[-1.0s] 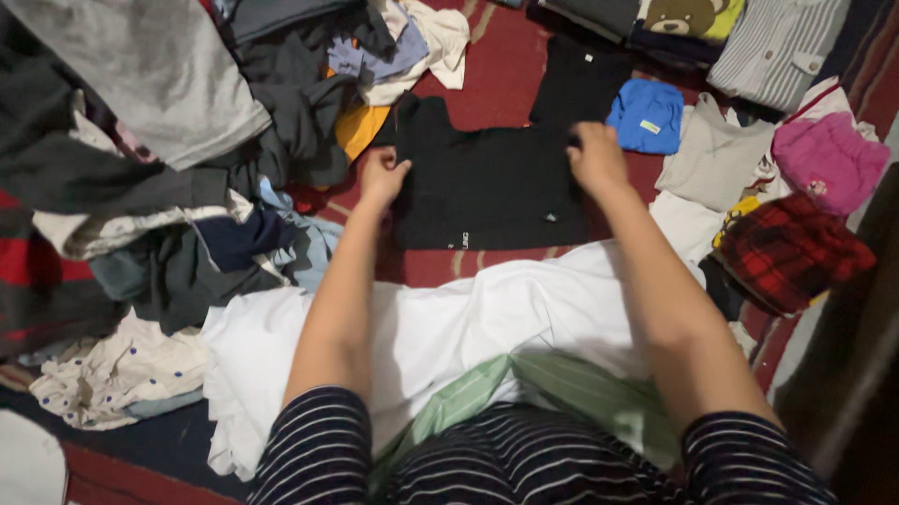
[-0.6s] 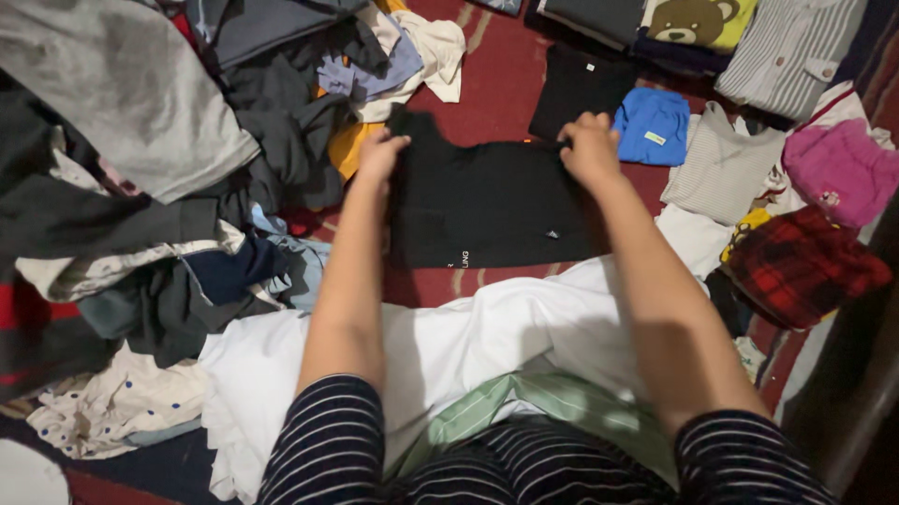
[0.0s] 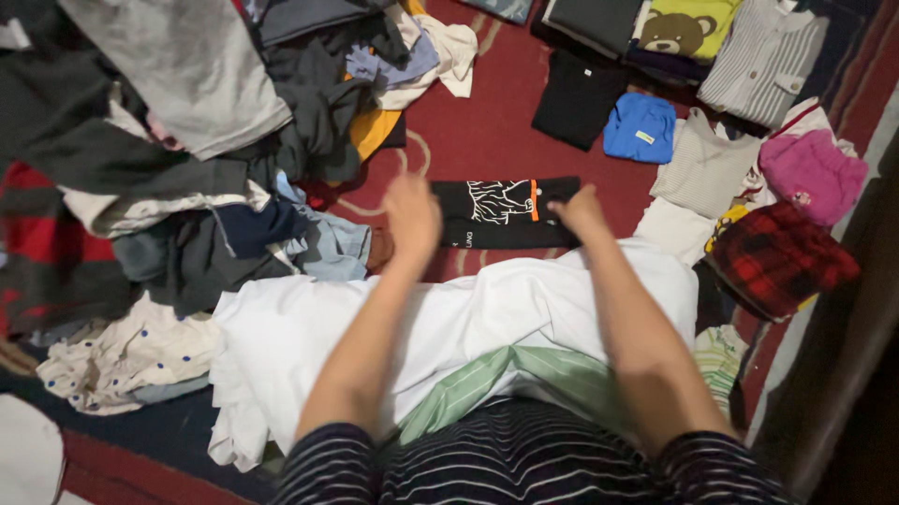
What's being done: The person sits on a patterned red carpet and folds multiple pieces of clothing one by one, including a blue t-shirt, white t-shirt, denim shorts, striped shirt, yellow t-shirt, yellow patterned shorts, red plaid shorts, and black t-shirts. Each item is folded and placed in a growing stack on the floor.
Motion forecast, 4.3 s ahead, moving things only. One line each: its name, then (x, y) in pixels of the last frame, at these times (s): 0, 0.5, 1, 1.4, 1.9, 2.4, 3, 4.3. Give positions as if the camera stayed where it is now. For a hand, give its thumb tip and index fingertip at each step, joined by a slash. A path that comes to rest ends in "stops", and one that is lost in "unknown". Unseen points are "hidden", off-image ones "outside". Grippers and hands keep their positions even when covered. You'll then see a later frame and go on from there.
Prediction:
black t-shirt with white and orange print: (499, 213) (490, 212) (454, 210) (447, 203) (540, 224) (728, 33) (690, 28) outside
light gray garment: (190, 70) (190, 70) (190, 70) (190, 70) (190, 70) (190, 70) (190, 70) (167, 26)
left hand: (432, 198)/(420, 184) (457, 205)/(445, 184) (424, 196)/(409, 184) (422, 183)/(455, 194) (514, 228)/(524, 188) (450, 218)/(436, 194) (446, 222)/(432, 196) (254, 109)/(243, 93)
right hand: (550, 203)/(585, 195) (552, 196)/(568, 183) (479, 202)/(495, 202) (465, 225)/(462, 207) (562, 226)/(540, 218) (758, 46)/(758, 24) (675, 34)/outside (442, 243)/(439, 215)

